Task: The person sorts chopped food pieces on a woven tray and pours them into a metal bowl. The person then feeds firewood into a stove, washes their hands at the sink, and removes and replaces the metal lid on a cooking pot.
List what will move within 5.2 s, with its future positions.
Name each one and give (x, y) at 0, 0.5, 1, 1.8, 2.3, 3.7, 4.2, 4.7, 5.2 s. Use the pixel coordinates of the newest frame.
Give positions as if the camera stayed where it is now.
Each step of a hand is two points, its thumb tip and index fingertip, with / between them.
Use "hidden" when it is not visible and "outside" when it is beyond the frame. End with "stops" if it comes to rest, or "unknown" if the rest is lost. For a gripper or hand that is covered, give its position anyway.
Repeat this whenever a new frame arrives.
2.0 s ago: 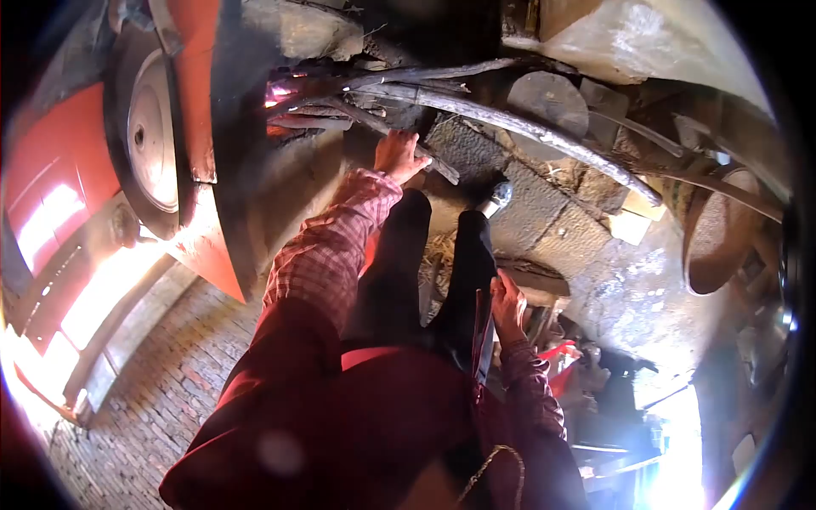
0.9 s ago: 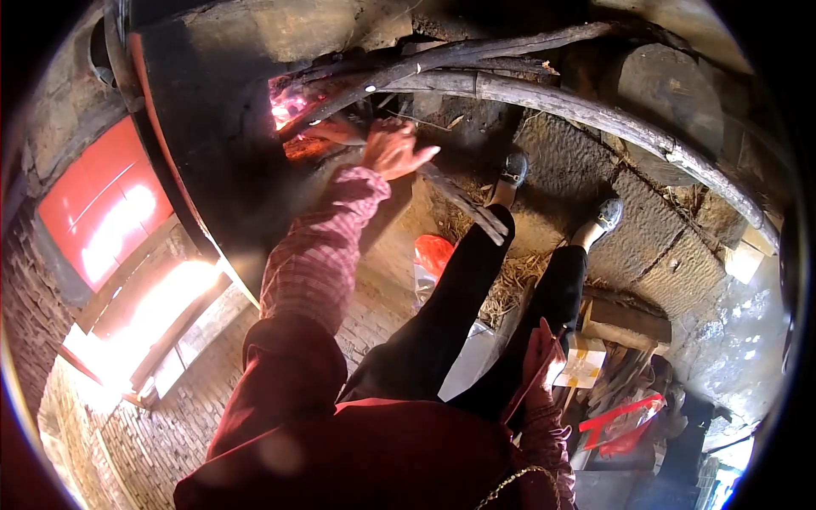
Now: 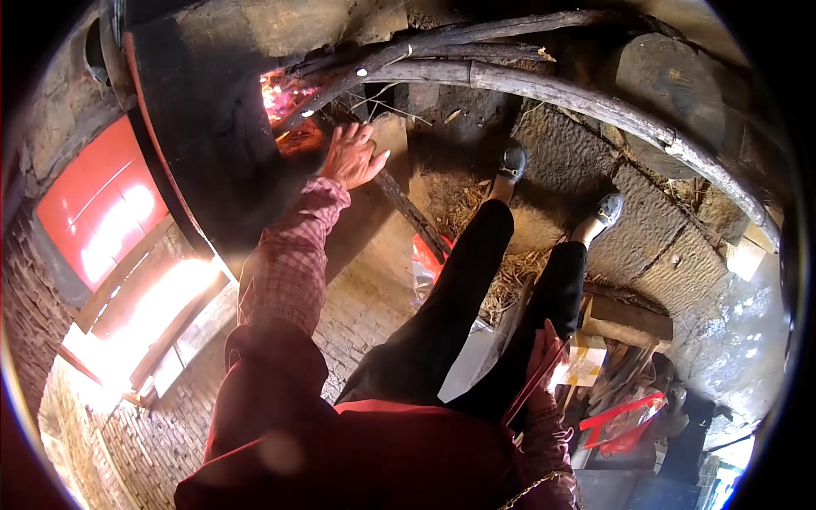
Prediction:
short split wooden stick: (386, 184) (358, 206) (371, 202) (390, 191) stops
long dark crooked branch: (431, 38) (431, 38) (431, 38) (431, 38) (443, 40) (487, 38) (480, 65) (464, 95) (466, 83)
long pale wooden pole: (584, 99) (584, 99) (584, 99) (584, 99) (584, 99) (584, 99) (584, 99) (545, 95) (526, 73)
left hand: (385, 156)/(367, 152) (363, 168)/(347, 165) (367, 157)/(365, 143) (384, 153)/(380, 132) (506, 56)/(477, 21) (435, 59)/(408, 43) (444, 96)/(421, 73) (431, 115)/(416, 85) (442, 105)/(420, 75)
right hand: (543, 333)/(549, 322) (543, 333)/(548, 320) (539, 331)/(544, 319) (541, 329)/(548, 317) (545, 329)/(550, 316) (616, 267)/(605, 258) (657, 158)/(657, 146) (629, 109)/(618, 102) (518, 65)/(504, 72)

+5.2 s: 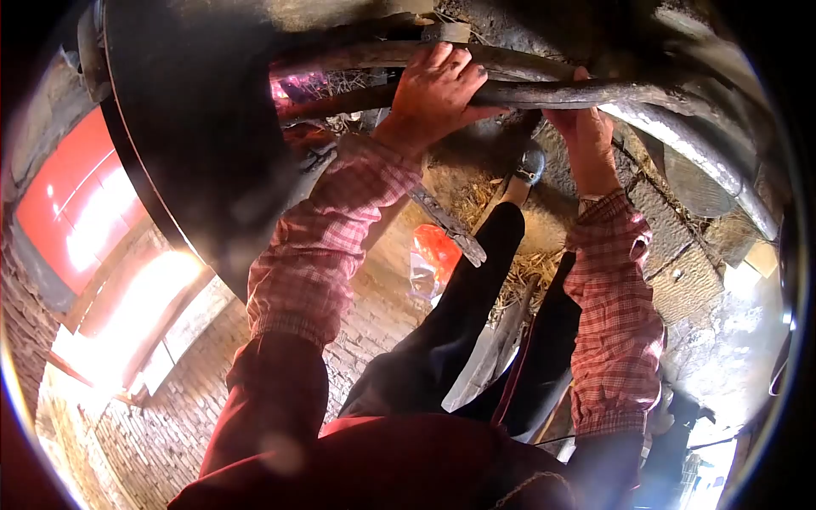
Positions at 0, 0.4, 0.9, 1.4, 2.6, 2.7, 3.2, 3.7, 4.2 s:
long dark crooked branch: (529, 94) (524, 93) (522, 91) (538, 119) (551, 55) stops
long pale wooden pole: (599, 99) (626, 115) stops
left hand: (499, 116)/(478, 76) (489, 108)/(476, 68) (500, 102)/(490, 75) (501, 124)/(489, 96) (375, 355)/(367, 343) (369, 376)/(361, 365) (388, 405)/(387, 396) (417, 400)/(423, 397) (533, 455)/(540, 459)
right hand: (585, 85)/(563, 86) (567, 240)/(549, 238) (579, 241)/(564, 233) (590, 235)/(573, 228) (677, 428)/(680, 403) (696, 486)/(707, 454) (611, 503)/(611, 487) outside/(506, 504) (452, 501)/(469, 474)

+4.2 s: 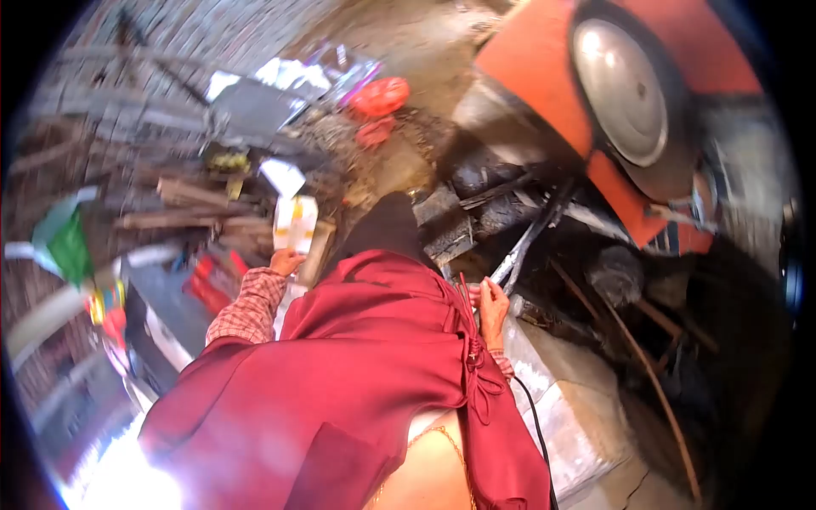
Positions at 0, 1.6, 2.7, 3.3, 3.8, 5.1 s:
bundle of brown firewood sticks: (217, 245) (217, 245) (217, 245) (217, 245) (260, 269) (267, 258)
left hand: (303, 259)/(298, 266) (277, 334)/(278, 339) (290, 324)/(288, 324) (271, 289)/(276, 292) (275, 269)/(278, 269) (260, 251)/(263, 244)
right hand: (484, 284)/(484, 278) (372, 276)/(377, 269) (257, 279)/(248, 276) (335, 331)/(333, 323) stops

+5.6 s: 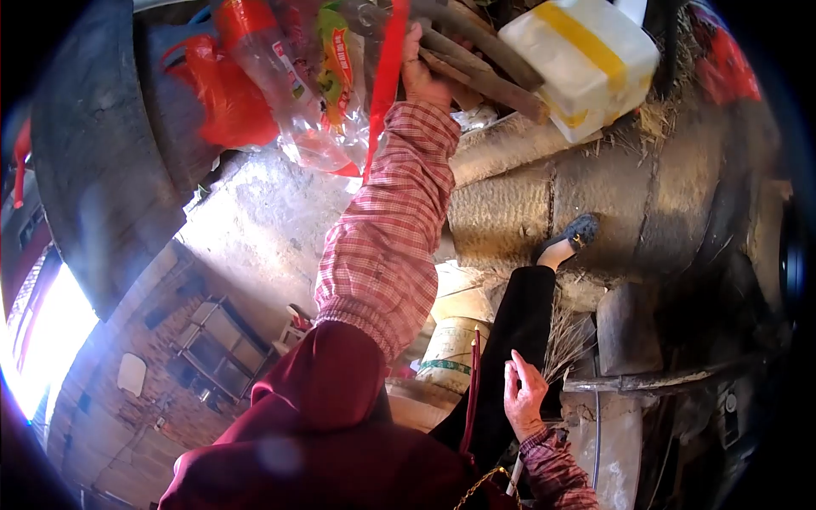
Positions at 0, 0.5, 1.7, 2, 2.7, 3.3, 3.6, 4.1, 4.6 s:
bundle of brown firewood sticks: (436, 54) (410, 57) outside (693, 490) hidden (733, 449) (731, 425) (740, 390) (739, 387)
left hand: (413, 29)/(435, 20) (416, 39)/(435, 43) (470, 484)/(489, 435) (602, 486)/(641, 446) (685, 491)/(685, 483) (715, 441)/(711, 435) (718, 416)/(716, 409) (735, 394)/(733, 385) (735, 394)/(732, 386)
right hand: (512, 367)/(517, 352) (502, 360)/(508, 348) (515, 424)/(522, 413) (613, 466)/(615, 450) (645, 483)/(647, 473) (649, 449)/(651, 436) (637, 421)/(637, 409) (647, 391)/(642, 382) (645, 386)/(641, 376)

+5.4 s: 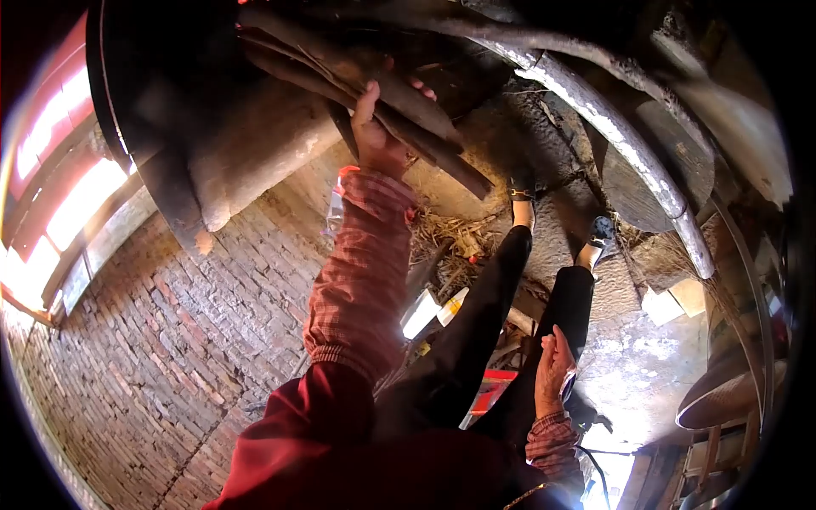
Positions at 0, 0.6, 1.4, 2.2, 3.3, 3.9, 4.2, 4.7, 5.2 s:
bundle of brown firewood sticks: (361, 89) (359, 91) (318, 87) (277, 54) (279, 49) (282, 48) (281, 53) (287, 58) (287, 58)
left hand: (369, 81)/(392, 63) (369, 78)/(386, 67) (309, 65)/(340, 61) (268, 21)/(263, 16) (295, 71)/(270, 61) (298, 71)/(291, 57) (281, 71)/(280, 49) (399, 401)/(401, 392) (421, 418)/(419, 408)
right hand: (551, 338)/(557, 327) (553, 341)/(558, 330) (557, 344)/(561, 333) (554, 342)/(558, 331) (557, 347)/(558, 336) (557, 349)/(559, 338) (556, 348)/(559, 337) (534, 389)/(544, 375) (574, 480)/(577, 469)

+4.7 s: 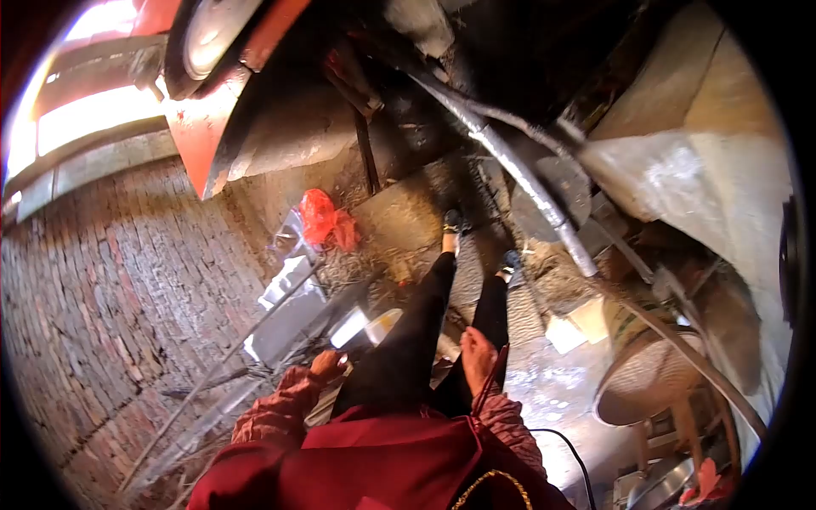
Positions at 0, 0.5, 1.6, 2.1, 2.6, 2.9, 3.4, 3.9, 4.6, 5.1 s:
left hand: (342, 367)/(344, 361) (362, 382)/(359, 376) (458, 453)/(463, 451) (470, 471)/(476, 468) (555, 453)/(556, 454) (527, 469)/(534, 463) (553, 459)/(557, 454) (556, 490)/(560, 485) outside outside
right hand: (464, 336)/(470, 329) (516, 300)/(515, 302) (505, 308)/(513, 310) (256, 465)/(261, 464) (304, 505)/(306, 495) (376, 473)/(379, 464) (394, 486)/(397, 477) outside/(434, 503) outside outside

